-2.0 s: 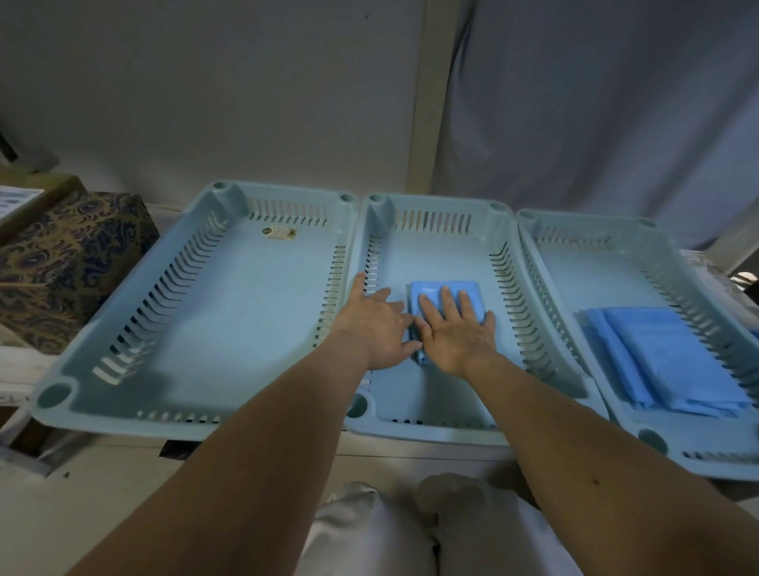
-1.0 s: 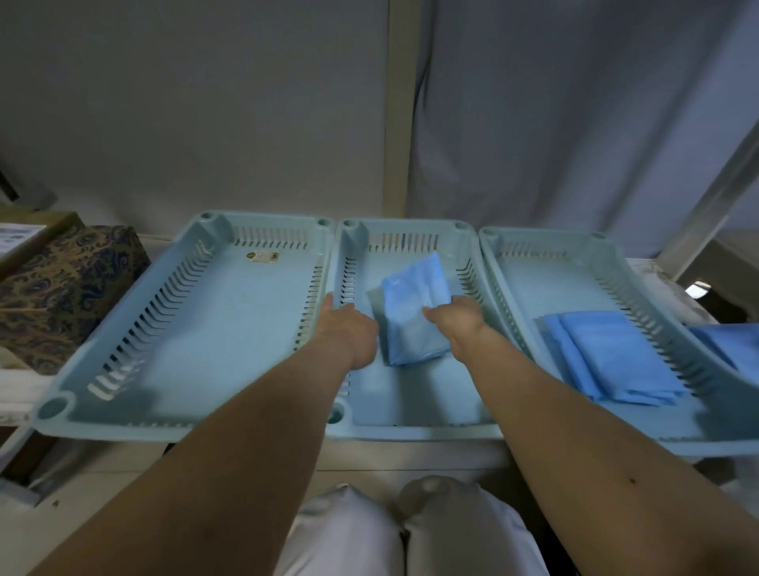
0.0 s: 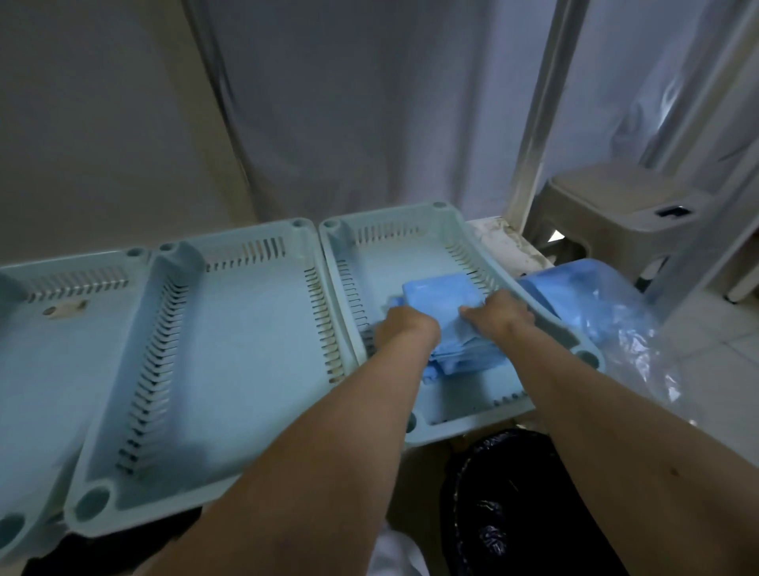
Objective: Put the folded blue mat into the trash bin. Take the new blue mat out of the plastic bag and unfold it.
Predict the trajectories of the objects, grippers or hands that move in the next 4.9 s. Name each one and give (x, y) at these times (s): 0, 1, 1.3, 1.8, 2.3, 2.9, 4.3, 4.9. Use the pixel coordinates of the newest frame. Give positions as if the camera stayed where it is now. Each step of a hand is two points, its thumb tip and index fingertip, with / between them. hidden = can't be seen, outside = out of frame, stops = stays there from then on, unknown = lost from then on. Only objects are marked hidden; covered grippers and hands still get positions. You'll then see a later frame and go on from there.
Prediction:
small folded blue mat: (446, 306) (482, 304) (627, 411) outside (566, 529) outside stops
large folded blue mat: (463, 354) (486, 356) (591, 441) outside outside hidden hidden hidden
black drawstring trash bag: (522, 511) (522, 511) (522, 511) (522, 511) (522, 511) (544, 518) hidden hidden
beige mesh trash bin: (522, 511) (522, 511) (522, 511) (522, 511) (522, 511) (531, 533) hidden outside
left hand: (430, 329)/(408, 318) (452, 292)/(433, 302) (553, 350)/(510, 353) (537, 550)/(546, 561) (508, 524)/(504, 492) (481, 539)/(483, 506) unknown
right hand: (456, 304)/(486, 309) (482, 297)/(472, 321) (589, 369)/(564, 372) (582, 550)/(572, 570) (555, 531)/(555, 534) outside unknown

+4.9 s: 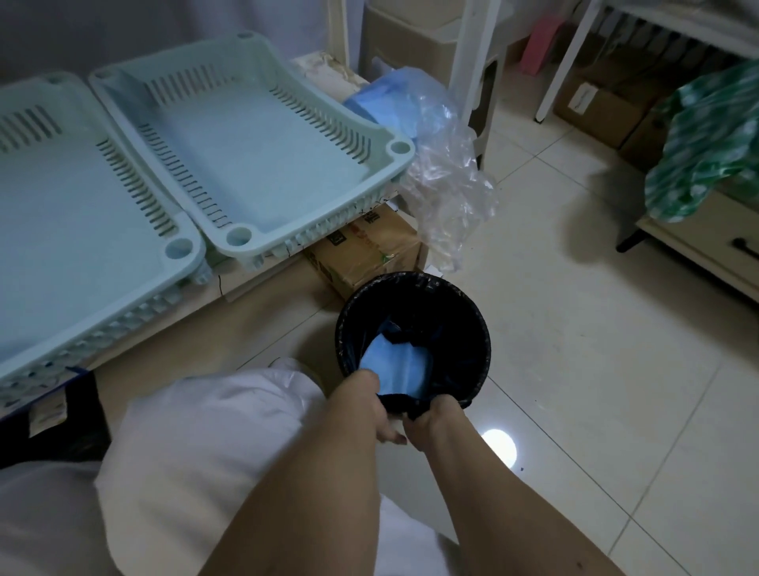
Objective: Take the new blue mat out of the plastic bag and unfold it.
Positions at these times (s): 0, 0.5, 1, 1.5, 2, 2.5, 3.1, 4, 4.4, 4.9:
black drawstring trash bag: hidden (413, 331) (412, 327) (404, 321) (405, 326) (404, 327) (413, 365) (385, 369) (370, 367) (366, 369)

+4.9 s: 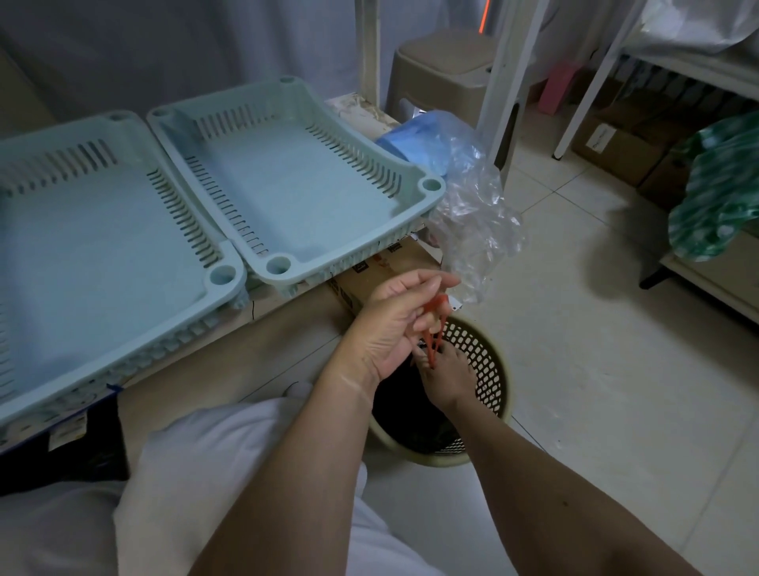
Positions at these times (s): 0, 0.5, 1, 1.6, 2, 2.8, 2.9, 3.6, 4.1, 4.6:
black drawstring trash bag: (409, 404) (414, 401) (432, 414) (430, 407) (431, 407) (419, 397) (422, 400) (419, 394) stops
left hand: (441, 288)/(456, 286) (420, 279)/(432, 264) (454, 280)/(465, 275) (438, 331)/(448, 334) (433, 292)/(445, 310) (405, 314)/(404, 328) (413, 324)/(414, 330) (364, 315)/(388, 329) (371, 314)/(392, 335) (366, 306)/(387, 329)
right hand: (414, 349)/(418, 348) (411, 330)/(408, 328) (425, 323)/(424, 341) (443, 334)/(437, 327) (431, 314)/(439, 312) (454, 335)/(455, 332) (430, 342)/(430, 340) (440, 346)/(450, 364) (438, 336)/(459, 356) (465, 329)/(473, 361)

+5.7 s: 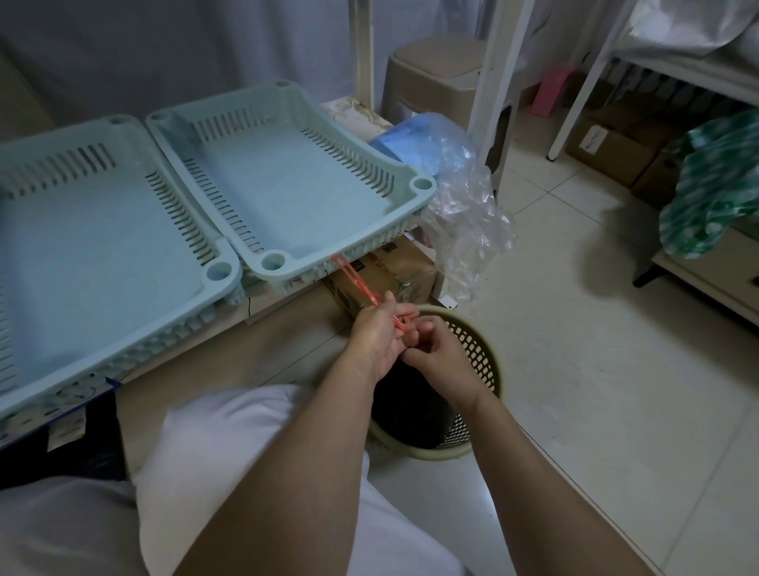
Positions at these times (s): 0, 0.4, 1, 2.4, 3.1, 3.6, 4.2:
black drawstring trash bag: (410, 401) (409, 397) (417, 408) (409, 394) (436, 378) (438, 382) (423, 385)
left hand: (390, 294)/(421, 312) (396, 298)/(405, 293) (418, 346)/(423, 349) (391, 346)/(403, 343) (381, 344)/(386, 320) (387, 347)/(391, 320) (427, 258)/(434, 271)
right hand: (402, 352)/(403, 330) (431, 319)/(409, 333) (421, 354)/(414, 342) (435, 345)/(451, 321) (399, 398)/(401, 371) (409, 424)/(407, 394) (473, 166)/(487, 166)

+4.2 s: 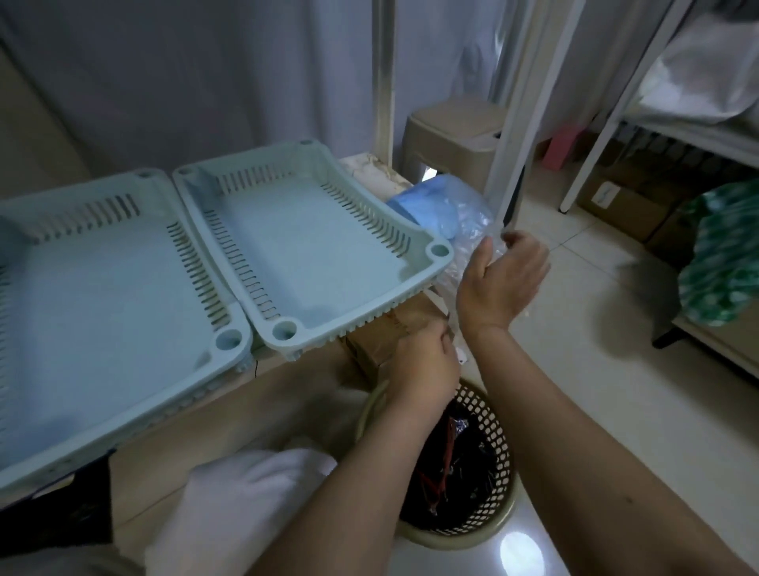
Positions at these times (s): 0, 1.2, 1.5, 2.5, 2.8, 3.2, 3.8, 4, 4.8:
clear plastic bag of blue mats: (457, 223) (454, 174) (408, 136) (240, 288) (235, 271) (249, 263) (260, 331) (259, 319) (250, 317)
fresh folded blue mat: hidden (454, 162) (414, 105) (205, 259) (181, 241) (179, 237) (179, 251) (155, 250) (185, 249)
left hand: (443, 329)/(450, 342) (394, 272)/(392, 272) (359, 224)/(364, 255) (198, 288)/(140, 297) (149, 265)/(126, 253) (280, 283)/(208, 247) (128, 229)/(141, 254) (101, 249)/(117, 287) (144, 259)/(123, 255)
right hand: (492, 238)/(506, 238) (485, 180)/(483, 169) (459, 130)/(456, 116) (255, 239)/(282, 264) (304, 197)/(321, 169) (320, 207)/(319, 184) (206, 266)/(205, 288) (249, 277)/(225, 264) (232, 274)/(236, 286)

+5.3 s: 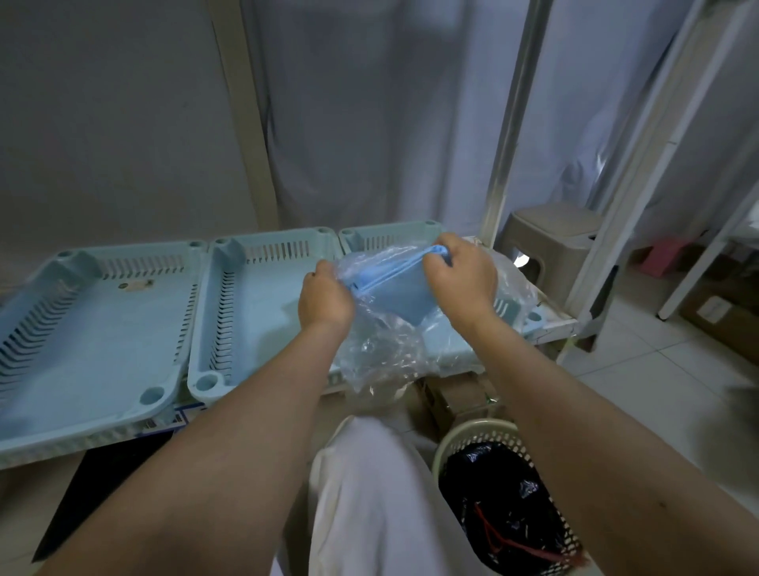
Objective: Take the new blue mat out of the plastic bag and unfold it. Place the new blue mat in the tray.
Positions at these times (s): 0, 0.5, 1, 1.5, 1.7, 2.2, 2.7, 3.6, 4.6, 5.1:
clear plastic bag of blue mats: (403, 315) (396, 337) (432, 322) (397, 334) (389, 337) (399, 331) (512, 320) (564, 357) (594, 340) (594, 340)
fresh folded blue mat: (397, 279) (418, 219) (341, 262) (318, 289) (321, 290) (359, 268) (499, 236) (492, 267) (439, 252) (331, 261)
left hand: (333, 280)/(332, 271) (353, 297)/(346, 279) (308, 232)/(364, 261) (322, 294)/(330, 304) (324, 296)/(332, 304) (356, 276)/(365, 276) (484, 247)/(500, 251) (494, 268)/(492, 276) (455, 282)/(455, 268) (314, 245)/(356, 254)
right hand: (434, 255)/(434, 264) (466, 237)/(477, 241) (356, 300)/(336, 283) (423, 270)/(434, 276) (404, 298)/(407, 311) (393, 285)/(389, 291) (549, 237)/(526, 231) (548, 275)/(553, 280) (454, 251)/(471, 248) (347, 273)/(357, 281)

